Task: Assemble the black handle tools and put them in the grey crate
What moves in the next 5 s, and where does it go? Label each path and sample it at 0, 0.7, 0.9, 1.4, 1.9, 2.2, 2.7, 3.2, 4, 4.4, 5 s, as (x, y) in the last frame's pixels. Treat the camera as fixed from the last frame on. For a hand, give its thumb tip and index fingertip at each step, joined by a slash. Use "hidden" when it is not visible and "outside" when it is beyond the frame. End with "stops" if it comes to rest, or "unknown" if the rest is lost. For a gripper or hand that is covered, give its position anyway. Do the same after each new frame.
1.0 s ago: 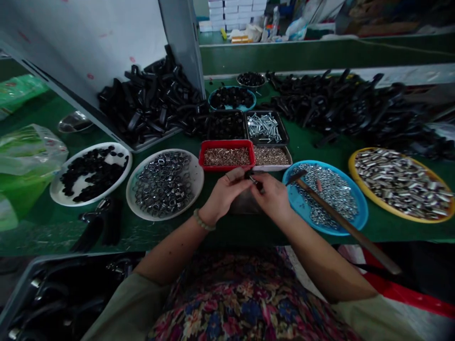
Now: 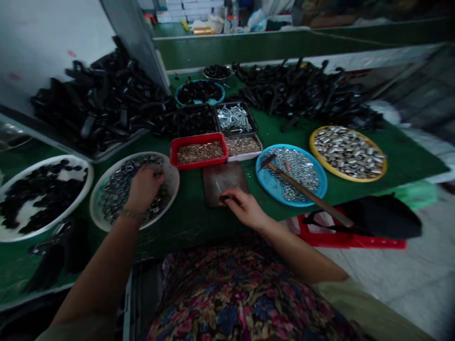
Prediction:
black handle body: hidden hidden hidden hidden hidden hidden hidden hidden (221, 186) (229, 191) (219, 185)
silver bolt: (218, 189) (320, 189) (322, 189) (299, 193) (262, 190) (255, 180) (235, 177) (245, 168) (236, 190) hidden hidden
small black plastic sleeve: (223, 198) (332, 192) (330, 195) (303, 200) (268, 198) (264, 185) (244, 183) (254, 175) (242, 196) (245, 197) hidden
left hand: (168, 174)/(169, 175) (297, 187)/(301, 181) (295, 187)/(296, 185) (285, 182)/(287, 184) (263, 185)/(261, 180) (245, 179)/(249, 181) (228, 162)/(238, 163) (160, 116)/(163, 110) (235, 183)/(231, 173) (242, 200)/(236, 179) (226, 191)/(225, 164)
right hand: (226, 201)/(220, 198) (332, 194)/(332, 186) (326, 197)/(326, 190) (305, 202)/(301, 195) (272, 201)/(264, 195) (264, 185)/(257, 180) (246, 180)/(243, 176) (253, 175)/(252, 170) (243, 197)/(236, 192) (248, 198)/(243, 187) (219, 156)/(220, 157)

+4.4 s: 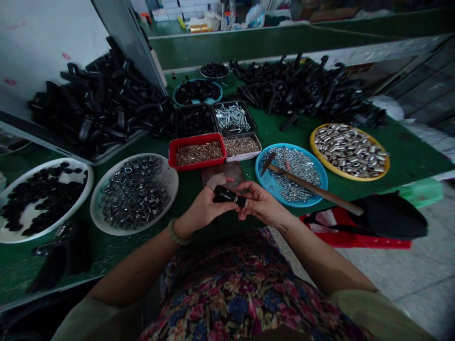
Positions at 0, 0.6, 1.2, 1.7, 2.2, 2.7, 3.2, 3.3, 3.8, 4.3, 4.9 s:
wooden-handled hammer: (310, 187) (310, 187) (310, 187) (310, 187) (296, 182) (261, 187) (309, 187) stops
black handle body: (225, 194) (217, 187) (224, 187) (225, 187) (225, 186) (225, 185) (217, 169) (216, 168) (218, 170) (215, 176) (212, 174)
shiny metal jaw piece: hidden hidden hidden hidden hidden hidden hidden hidden (354, 143) (243, 165) (225, 170)
left hand: (238, 204)/(232, 182) (223, 194)/(222, 166) (224, 196)/(226, 177) (226, 195)/(223, 174) (226, 194)/(222, 173) (226, 193)/(221, 171) (213, 165)/(222, 163) (209, 158)/(218, 157) (227, 168)/(216, 155) (219, 165)/(211, 160) (223, 178)/(212, 156)
right hand: (243, 202)/(239, 190) (215, 158)/(216, 159) (208, 145)/(207, 145) (231, 176)/(230, 177) (273, 173)/(274, 163) (246, 181)/(239, 171) (309, 161)/(306, 159) (334, 150)/(330, 151) (344, 144)/(352, 143) (249, 167)/(249, 159) (225, 165)/(229, 169)

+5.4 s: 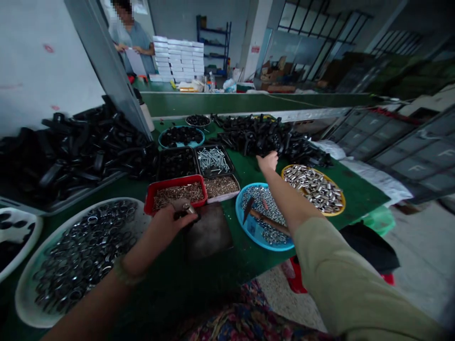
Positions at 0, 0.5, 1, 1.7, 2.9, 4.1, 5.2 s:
wooden-handled hammer: (280, 227) (280, 227) (280, 227) (280, 227) (280, 227) (280, 227) (250, 236)
black handle body: (186, 216) (197, 224) (193, 246) (189, 253) (192, 241) (203, 243) (205, 241)
curved black lever handle: hidden (265, 172) (226, 251) (231, 256) (194, 225) (206, 221) (204, 223)
shiny metal jaw piece: (189, 209) (189, 210) (195, 220) (198, 229) hidden hidden hidden
left hand: (196, 212)/(193, 213) (192, 214)/(194, 215) (199, 227)/(201, 222) (201, 237)/(202, 232) (186, 209)/(190, 206) (202, 227)/(207, 223) (200, 246)/(204, 231)
right hand: (255, 156)/(267, 153) (257, 166)/(263, 161) (204, 214)/(211, 227) (208, 220)/(214, 234) (195, 193)/(195, 192) (218, 218)/(218, 220) (230, 226)/(225, 217)

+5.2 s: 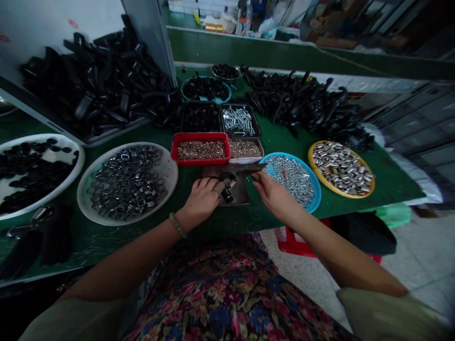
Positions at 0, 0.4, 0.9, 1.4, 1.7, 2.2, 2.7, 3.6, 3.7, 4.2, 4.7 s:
wooden-handled hammer: (274, 194) (295, 198) (309, 201) (309, 201) (309, 201) (309, 201) (309, 201) (309, 201) (309, 201) (309, 201) (287, 198)
black handle body: (225, 192) (231, 185) (219, 187) (219, 187) (219, 187) (222, 182) stops
curved black lever handle: (225, 177) (230, 175) (236, 192) (236, 192) (236, 192) (231, 194) stops
left hand: (220, 195)/(225, 184) (224, 187)/(230, 179) (233, 161)/(229, 162) (245, 139)/(244, 143) (235, 160)/(235, 160) (223, 178)/(222, 179) (224, 184)/(223, 182) (224, 193)/(225, 187) stops
right hand: (254, 183)/(249, 175) (275, 183)/(275, 173) (248, 148)/(248, 147) (250, 144)/(249, 143) (238, 158)/(237, 158) (232, 170)/(232, 172) (233, 175)/(230, 176) (232, 170)/(232, 172) (232, 170)/(232, 172) (241, 175)/(237, 168) (278, 188)/(274, 177)

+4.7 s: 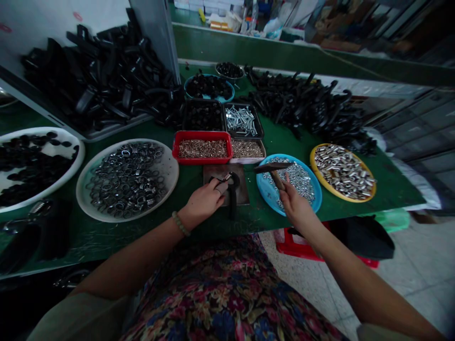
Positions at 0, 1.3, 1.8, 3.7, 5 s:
wooden-handled hammer: (288, 201) (277, 201) (274, 207) (304, 206) (304, 206)
black handle body: (224, 186) (221, 187) (222, 188) (218, 190) (230, 194)
left hand: (224, 197)/(227, 186) (245, 140)/(245, 142) (236, 165)/(238, 164) (70, 133)/(67, 135) (216, 212)/(223, 204)
right hand: (279, 191)/(275, 179) (272, 191)/(267, 181) (269, 195)/(264, 186) (239, 197)/(249, 200) (241, 206)/(239, 197)

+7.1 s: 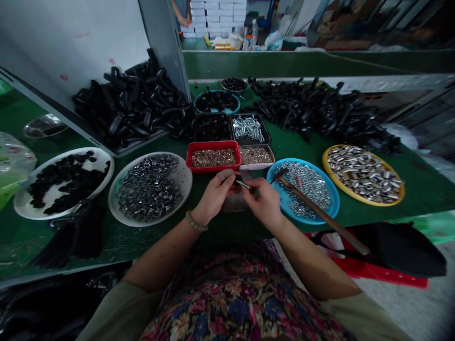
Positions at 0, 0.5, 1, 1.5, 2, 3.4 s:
silver bolt: (243, 184) (234, 184) (216, 193) (228, 200) (329, 205) (270, 191)
small black plastic sleeve: (235, 180) (230, 190) (225, 199) (234, 211) (342, 211) (281, 201)
left hand: (238, 176)/(240, 175) (233, 195)/(235, 187) (210, 195)/(213, 189) (206, 183)/(205, 181) (297, 201)/(299, 194) (268, 185)/(275, 174)
right hand: (244, 188)/(244, 186) (237, 200)/(239, 185) (229, 199)/(228, 195) (239, 216)/(229, 212) (337, 215)/(339, 206) (282, 204)/(278, 197)

